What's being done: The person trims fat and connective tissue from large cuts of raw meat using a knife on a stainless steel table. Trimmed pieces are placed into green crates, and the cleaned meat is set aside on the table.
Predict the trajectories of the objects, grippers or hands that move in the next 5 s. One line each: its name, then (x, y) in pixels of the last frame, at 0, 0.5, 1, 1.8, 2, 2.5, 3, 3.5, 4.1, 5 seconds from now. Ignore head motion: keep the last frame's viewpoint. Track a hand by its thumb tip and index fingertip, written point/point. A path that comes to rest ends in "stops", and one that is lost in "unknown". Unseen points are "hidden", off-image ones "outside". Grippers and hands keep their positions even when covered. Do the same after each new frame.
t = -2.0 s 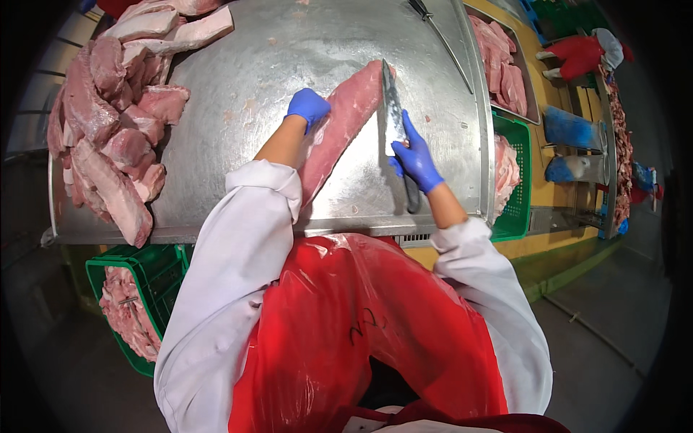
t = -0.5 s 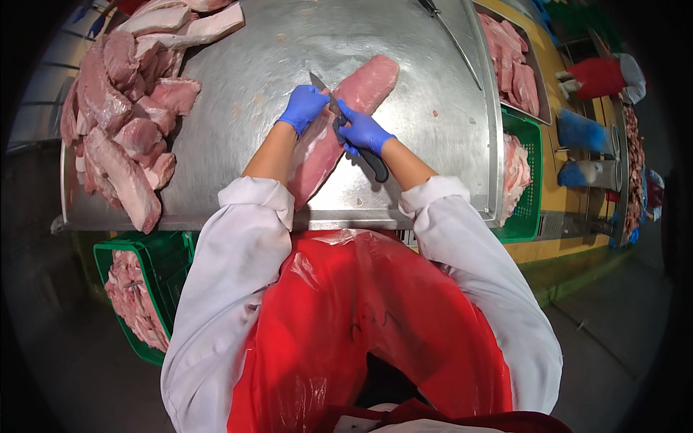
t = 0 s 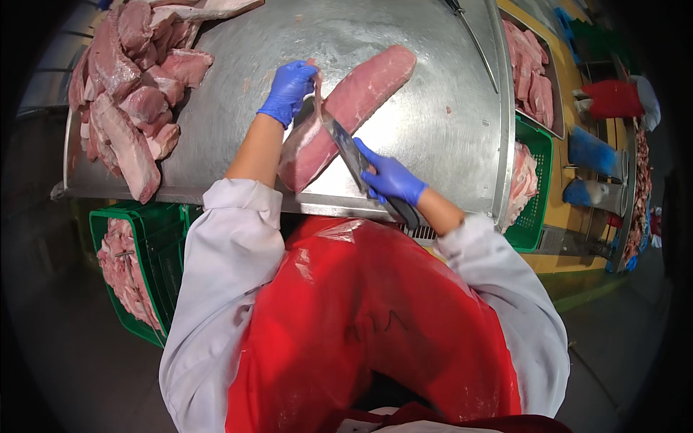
large black-handled knife: (363, 171) (342, 152) (341, 181) (315, 211) (291, 188) (344, 153) (362, 89) (362, 159) (388, 189) (506, 221)
lean pink pork loin: (349, 108) (347, 107) (342, 110) (324, 122) (317, 121) (310, 125) (326, 118) (330, 125) (360, 98) (368, 122)
thin strip of meat trimming: (316, 92) (303, 104) (289, 116) (241, 133) (212, 141) (206, 239) hidden hidden hidden hidden
left hand: (317, 67)/(319, 68) (292, 84)/(293, 83) (277, 92)/(276, 94) (214, 107)/(214, 104) (190, 137)/(195, 131) (188, 297)/(182, 294) (304, 165)/(288, 146) (291, 158)/(285, 144) (287, 163)/(294, 136) (359, 90)/(352, 85)
right hand: (364, 163)/(353, 129) (337, 151)/(327, 118) (338, 177)/(330, 143) (315, 212)/(303, 180) (285, 181)/(270, 151) (345, 169)/(347, 141) (359, 101)/(365, 94) (370, 167)/(371, 157) (395, 206)/(399, 202) (497, 237)/(499, 226)

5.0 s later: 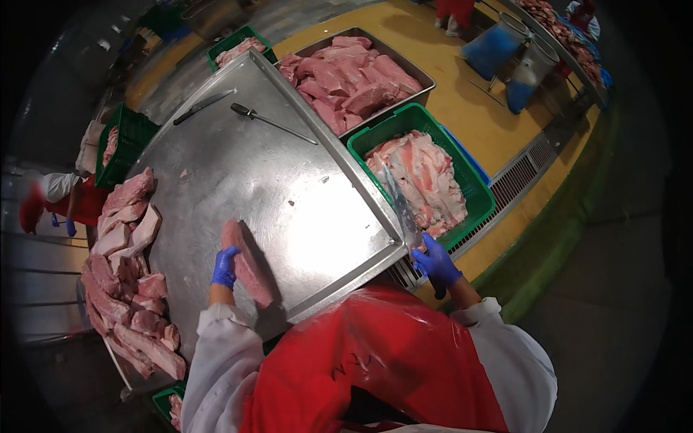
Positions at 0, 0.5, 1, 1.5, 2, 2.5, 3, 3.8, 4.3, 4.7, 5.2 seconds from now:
large black-handled knife: (412, 229) (366, 210) (314, 235) (305, 260) (305, 242) (264, 202) (248, 202) (275, 251) (290, 306) (380, 268) (349, 219)
fat-capped pork loin: (149, 350) (149, 350) (139, 340) (152, 348) (177, 305) (235, 237) (236, 238) (241, 240) (244, 228) (229, 237) (239, 241)
left hand: (236, 243)/(238, 238) (266, 173)/(252, 165) (161, 336)/(148, 352) (154, 343)/(154, 339) (188, 312)/(181, 294) (238, 220)/(209, 212) (233, 224)/(211, 206) (235, 219)/(211, 204) (239, 206)/(214, 193) (217, 220)/(209, 215) (223, 235)/(224, 234)
right hand: (413, 251)/(412, 238) (372, 229)/(372, 222) (326, 256)/(326, 250) (314, 277)/(315, 272) (313, 259)/(311, 251) (267, 212)/(265, 184) (248, 208)/(243, 184) (270, 251)/(263, 226) (298, 317)/(287, 289) (383, 288)/(387, 252) (354, 236)/(354, 201)

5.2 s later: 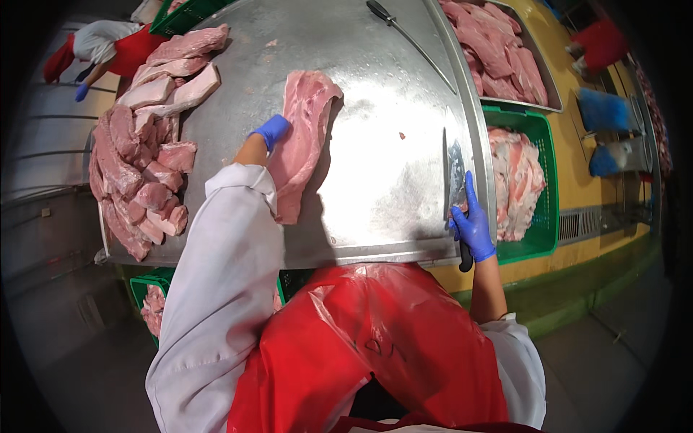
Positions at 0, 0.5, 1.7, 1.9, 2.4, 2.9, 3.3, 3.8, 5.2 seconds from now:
large black-handled knife: (457, 189) (429, 162) (296, 217) (338, 219) (374, 158) (475, 212) (453, 168) (407, 151) (466, 145)
fat-capped pork loin: (300, 141) (306, 155) (302, 169) (298, 172) (298, 172) (323, 158) (353, 139) (344, 156) (333, 169)
long thick strip of meat: hidden hidden (196, 222) (182, 278) hidden hidden hidden hidden hidden
left hand: (290, 129)/(289, 128) (286, 104)/(282, 105) (140, 215)/(138, 198) (125, 295)/(122, 278) (276, 247)/(243, 232) (316, 185)/(323, 177) (325, 166)/(319, 134) (320, 185)/(316, 159) (369, 175)/(364, 152)
right hand: (454, 209)/(470, 175) (432, 180)/(439, 141) (309, 218)/(279, 218) (364, 205)/(323, 217) (391, 183)/(377, 145) (466, 219)/(476, 182) (445, 184)/(466, 156) (394, 154)/(423, 138) (454, 145)/(486, 127)

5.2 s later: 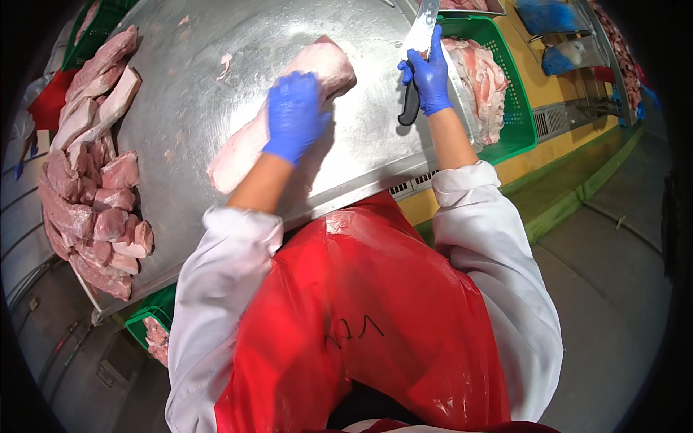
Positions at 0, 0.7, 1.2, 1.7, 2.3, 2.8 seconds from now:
large black-handled knife: (418, 49) (336, 53) (351, 111) (338, 104) (341, 144) (358, 134)
thin strip of fat trimming: hidden hidden (283, 56) (286, 41) (273, 48) (182, 152)
left hand: (323, 108)/(309, 85) (301, 53)/(297, 65) (286, 52)/(291, 61) (281, 37)/(290, 46) (262, 24)/(273, 32) (158, 153)/(157, 155)
right hand: (406, 51)/(434, 28) (337, 71)/(341, 36) (348, 110)/(327, 75) (341, 110)/(315, 76) (342, 147)/(318, 111) (374, 145)/(353, 112)

